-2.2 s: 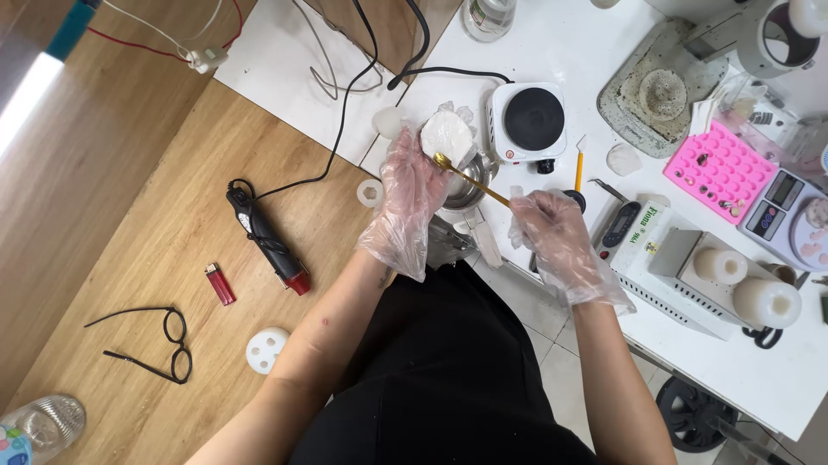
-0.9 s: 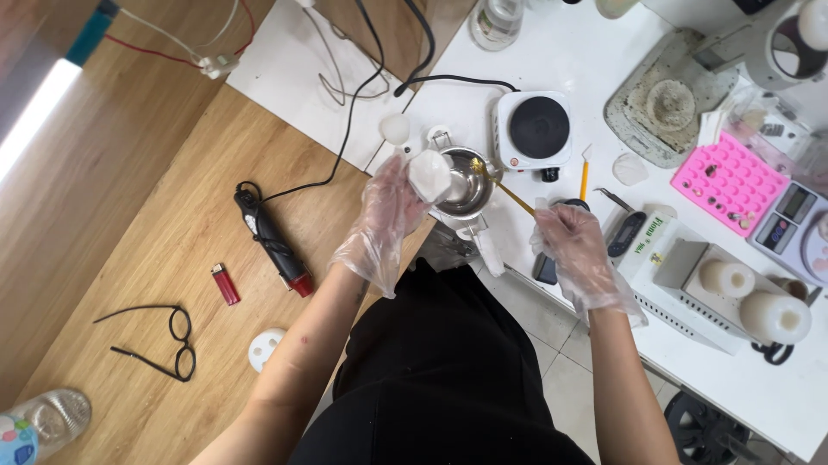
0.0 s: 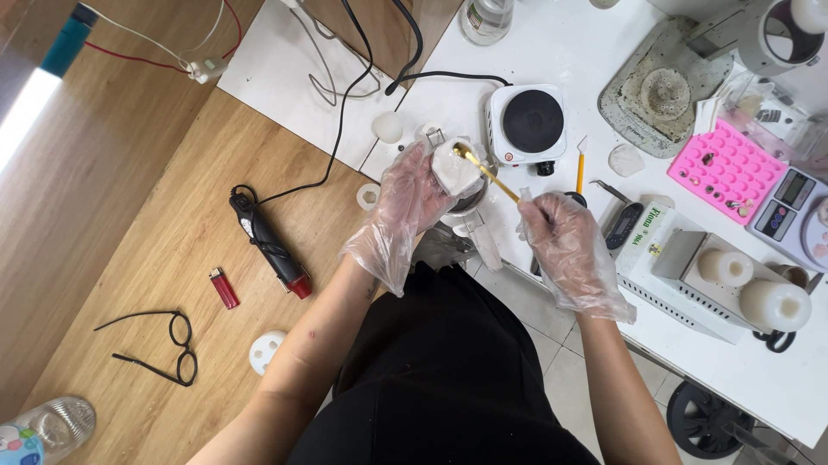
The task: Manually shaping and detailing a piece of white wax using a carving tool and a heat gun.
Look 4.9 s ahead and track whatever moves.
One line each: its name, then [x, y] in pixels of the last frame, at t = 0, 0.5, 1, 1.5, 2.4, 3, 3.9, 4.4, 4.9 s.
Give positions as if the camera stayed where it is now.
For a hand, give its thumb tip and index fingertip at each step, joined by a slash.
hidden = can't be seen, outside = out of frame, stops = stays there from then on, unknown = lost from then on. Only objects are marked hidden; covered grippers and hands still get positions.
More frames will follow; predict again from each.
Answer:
white petal mold coated with wax: [455, 168] [448, 157] [442, 144] [439, 148] [576, 162] [689, 197] [589, 248] outside outside
long gold spoon: [490, 176] [491, 172] [475, 188] [509, 157] [505, 179] [504, 191] stops
black handheld fan: [562, 228] [562, 228] [562, 228] [562, 228] [562, 228] [562, 228] [686, 247] outside outside
left hand: [418, 141]/[448, 141] [411, 136]/[444, 127] [398, 127]/[438, 120] [399, 127]/[438, 120] [534, 124]/[572, 137] [672, 184]/[690, 159] [565, 254]/[578, 211] outside outside
right hand: [519, 204]/[530, 221] [521, 203]/[533, 220] [512, 213]/[519, 238] [537, 190]/[550, 225] outside [636, 369]/[604, 349] [648, 280]/[673, 245] outside outside

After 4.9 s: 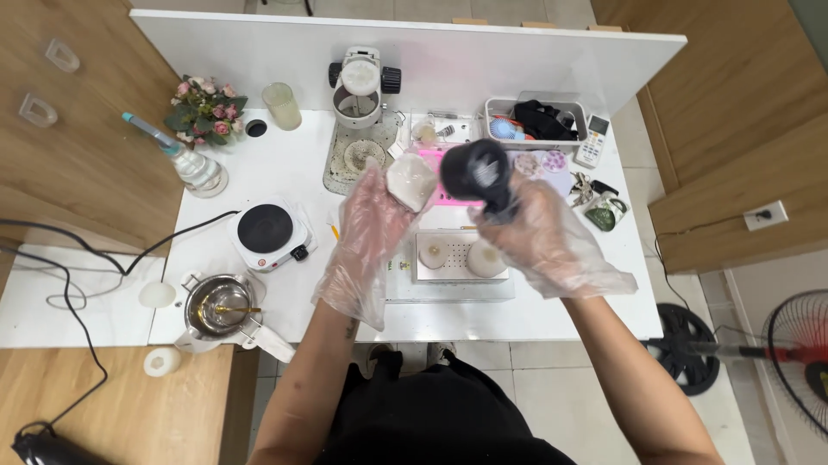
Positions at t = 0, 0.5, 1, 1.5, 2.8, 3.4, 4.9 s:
white petal mold coated with wax: [410, 182] [377, 204] [372, 195] [411, 164] [387, 176] stops
black handheld fan: [483, 181] [445, 181] [433, 179] [447, 130] [461, 183] [463, 165] [478, 135]
left hand: [368, 159]/[416, 154] [330, 198]/[370, 180] [330, 187]/[369, 174] [369, 149]/[407, 139] [356, 175]/[387, 148] [350, 171]/[376, 141] [357, 168]/[378, 121]
right hand: [469, 211]/[473, 189] [459, 220]/[451, 203] [452, 190]/[447, 168] [455, 162]/[459, 146] [467, 217]/[455, 198] [453, 212]/[436, 187] [461, 185]/[461, 173]

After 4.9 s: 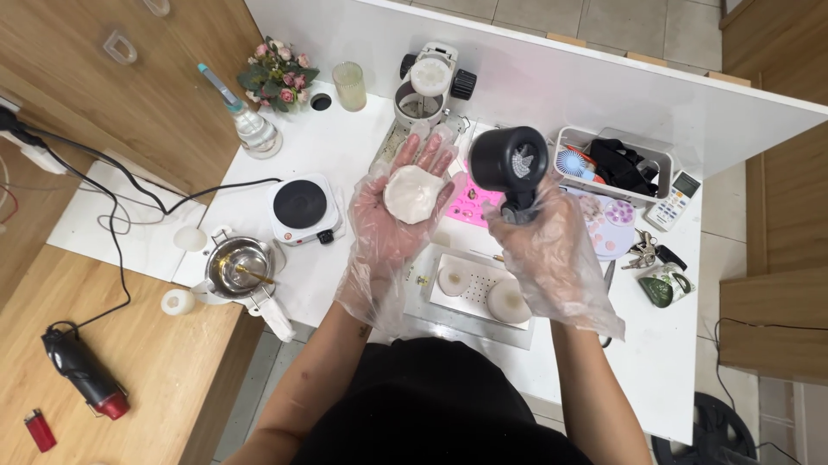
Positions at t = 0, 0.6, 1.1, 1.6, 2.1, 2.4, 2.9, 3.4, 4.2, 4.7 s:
white petal mold coated with wax: [413, 195] [409, 194] [413, 192] [414, 193] [413, 194] [417, 199] [437, 204] [499, 227] [371, 211] [439, 189]
black handheld fan: [512, 174] [496, 182] [505, 180] [489, 192] [476, 207] [491, 200] [648, 206] [549, 348] [540, 352] [540, 352]
wooden-handled needle carving tool: [506, 258] [506, 258] [506, 258] [506, 258] [506, 258] [506, 258] [506, 258] [506, 258] [506, 258] [538, 242]
left hand: [380, 175]/[417, 133] [371, 159]/[418, 134] [367, 158]/[419, 135] [372, 160]/[421, 137] [376, 160]/[429, 139] [375, 157]/[439, 139] [373, 152]/[453, 126] [419, 148]/[523, 125] [310, 176]/[367, 140] [371, 145]/[435, 107]
right hand: [479, 222]/[483, 209] [476, 222]/[475, 189] [476, 231]/[472, 202] [467, 243]/[456, 206] [470, 236]/[461, 202] [475, 246]/[473, 212] [599, 239]/[614, 229] [535, 361]/[546, 360] [515, 258]/[517, 252] [509, 250]/[515, 250]

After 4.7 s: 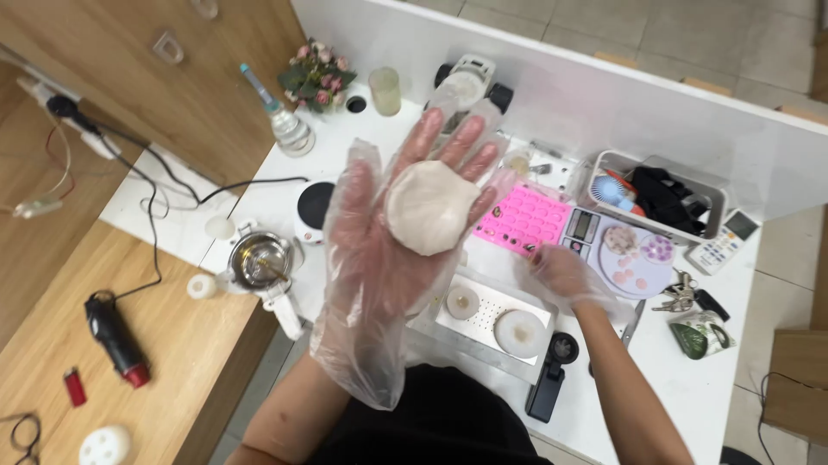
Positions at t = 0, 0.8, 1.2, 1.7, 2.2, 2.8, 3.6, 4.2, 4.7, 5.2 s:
white petal mold coated with wax: [430, 207] [474, 239] [468, 238] [474, 237] [471, 236] [470, 234] [468, 239] [365, 232] [169, 335] [170, 335]
wooden-handled needle carving tool: [535, 275] [654, 260] [623, 248] [623, 245] [615, 237] [636, 231] [655, 240] [644, 270] [403, 274] [250, 269]
left hand: [351, 157]/[441, 114] [404, 154]/[518, 112] [392, 163]/[507, 128] [404, 155]/[513, 129] [403, 155]/[510, 128] [397, 155]/[509, 128] [393, 143]/[521, 118] [292, 176]/[384, 142] [83, 331]/[155, 270] [107, 310]/[184, 279]
right hand: [531, 261]/[537, 263] [761, 252]/[707, 255] [729, 253]/[675, 250] [731, 255]/[672, 257] [718, 252]/[665, 249] [729, 240]/[685, 238] [750, 249]/[688, 250] [719, 275]/[665, 289] [427, 267]/[420, 266] [261, 272]/[265, 272]

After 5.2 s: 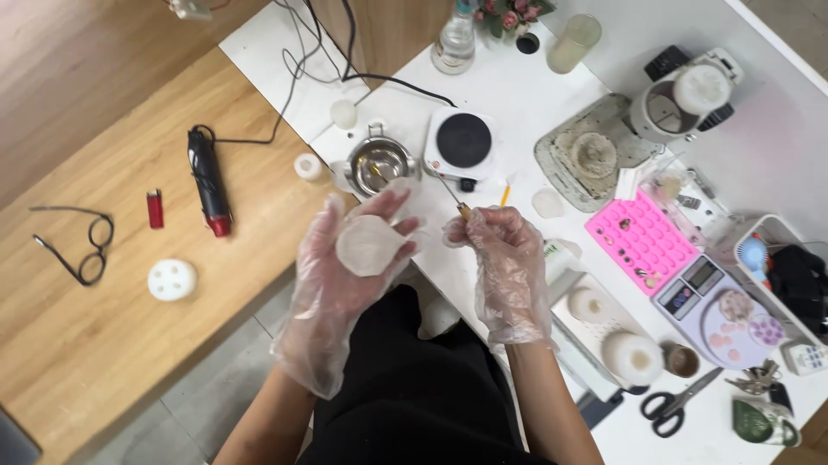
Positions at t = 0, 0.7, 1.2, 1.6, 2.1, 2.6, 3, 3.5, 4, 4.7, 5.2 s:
white petal mold coated with wax: [369, 245] [297, 148] [307, 151] [307, 143] [396, 179] [550, 276] [510, 229] [370, 205] [388, 171] [387, 139] hidden
wooden-handled needle carving tool: [464, 211] [434, 184] [427, 171] [478, 197] [519, 235] stops
white petal-shaped silicone press: [549, 204] [549, 204] [549, 204] [549, 204] [549, 204] [549, 204] [549, 204] hidden hidden [603, 170] [623, 289]
left hand: [324, 196]/[394, 190] [266, 108]/[315, 119] [285, 113]/[326, 126] [285, 101]/[330, 111] [385, 123]/[439, 145] [559, 213]/[608, 256] [507, 178]/[556, 198] [330, 167]/[387, 163] [359, 122]/[419, 127] [351, 55]/[462, 90] outside/[423, 97]
right hand: [472, 218]/[470, 217] [440, 180]/[439, 190] [431, 172]/[435, 180] [479, 202]/[481, 201] [483, 243]/[514, 241] [605, 434]/[610, 439] [738, 452]/[748, 459] [564, 212]/[566, 216] [557, 210]/[563, 193] [605, 174]/[626, 172] [623, 314]/[677, 313]

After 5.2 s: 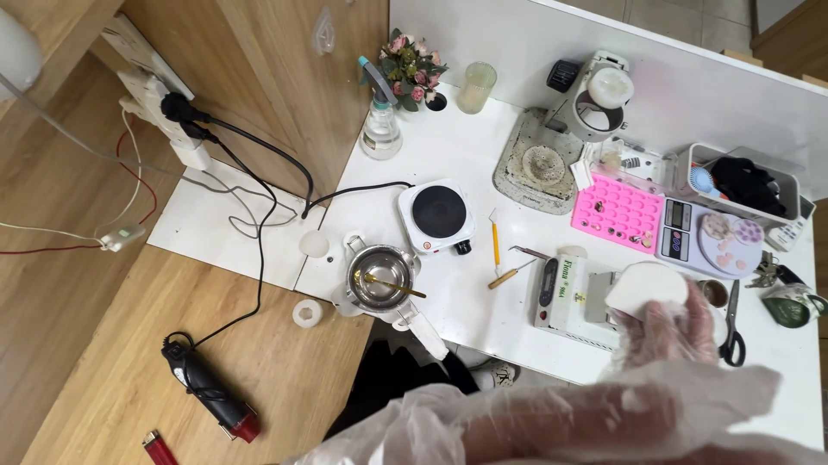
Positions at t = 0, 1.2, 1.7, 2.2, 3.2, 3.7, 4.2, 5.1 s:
white petal mold coated with wax: hidden [435, 379] hidden hidden [428, 394] [481, 331] [485, 307] [537, 320]
white petal-shaped silicone press: [646, 289] [664, 311] [697, 337] [717, 353] [689, 325] [621, 352] [487, 303] [543, 315]
left hand: [414, 336]/[617, 334] [341, 287]/[462, 259] outside/[588, 458] outside/[626, 440] [353, 296]/[493, 287] [433, 268]/[520, 261] [456, 257]/[511, 251] [507, 259]/[550, 268]
right hand: [657, 307]/[689, 283] [677, 326]/[695, 297] [741, 349]/[755, 326] [738, 374]/[756, 346] [739, 332]/[753, 306] [690, 353]/[701, 345] [508, 290]/[525, 271] [530, 357]/[553, 269]

